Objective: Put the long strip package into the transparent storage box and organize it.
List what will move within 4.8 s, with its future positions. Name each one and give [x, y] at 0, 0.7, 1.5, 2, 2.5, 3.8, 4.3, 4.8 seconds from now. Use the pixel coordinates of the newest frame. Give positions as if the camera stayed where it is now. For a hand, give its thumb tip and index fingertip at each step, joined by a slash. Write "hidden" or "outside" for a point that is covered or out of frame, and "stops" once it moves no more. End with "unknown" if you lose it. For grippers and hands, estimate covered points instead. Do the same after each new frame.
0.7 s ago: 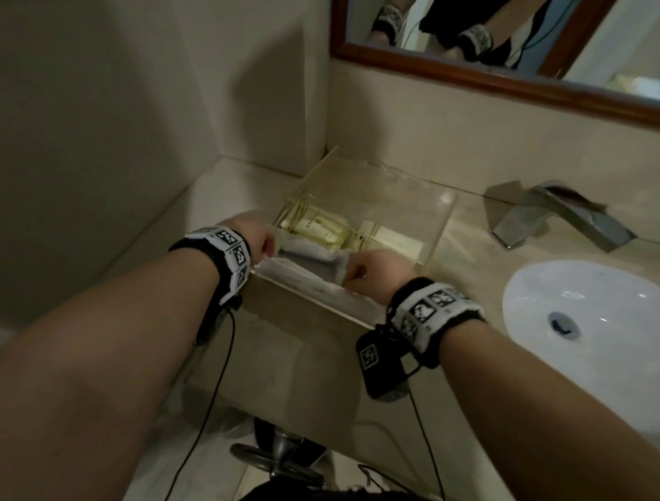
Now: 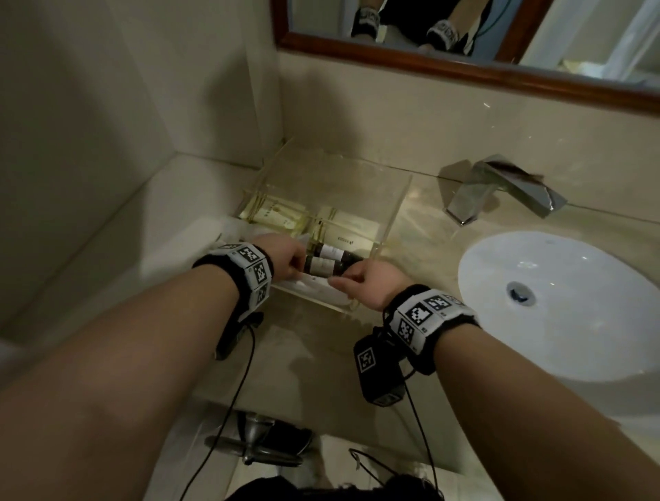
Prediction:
transparent storage box: [307, 240] [307, 240] [307, 240] [302, 244] [309, 235] [320, 226] [328, 220] [333, 217]
pair of small dark bottles with white labels: [330, 261] [335, 260] [335, 260] [359, 194] stops
left hand: [300, 272]/[302, 267] [320, 268]/[317, 251] [305, 255]/[300, 244] [236, 253]/[200, 241] [248, 239]/[209, 229] [256, 255]/[240, 196] [279, 258]/[264, 200] [279, 255]/[273, 205]
right hand: [330, 278]/[342, 293] [352, 272]/[352, 263] [338, 271]/[350, 267] [330, 308]/[367, 255] [340, 295]/[371, 244] [344, 284]/[369, 217] [366, 275]/[385, 206] [366, 266]/[383, 204]

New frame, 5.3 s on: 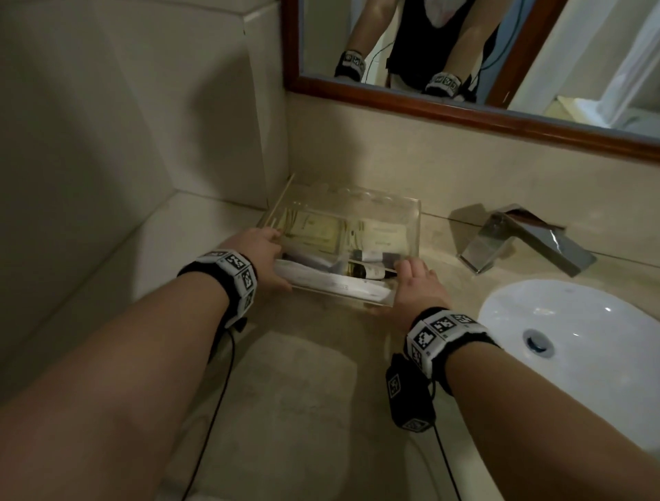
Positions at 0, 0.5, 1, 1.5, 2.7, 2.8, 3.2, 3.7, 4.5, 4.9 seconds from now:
transparent storage box: [338, 251] [341, 248] [341, 244] [342, 245] [346, 238] [345, 236] stops
left hand: [296, 283]/[281, 246] [300, 297]/[309, 255] [310, 294]/[313, 253] [307, 264]/[291, 239] [305, 274]/[292, 241] [307, 272]/[292, 240] [307, 255]/[293, 237] [287, 242]/[289, 226] [290, 242]/[287, 228] [314, 266]/[289, 235]
right hand: [368, 306]/[395, 262] [359, 306]/[377, 259] [328, 300]/[336, 264] [355, 278]/[357, 273] [366, 288]/[375, 276] [368, 284]/[377, 268] [370, 280]/[380, 264] [369, 278]/[380, 239] [380, 271]/[394, 270] [373, 268]/[390, 252]

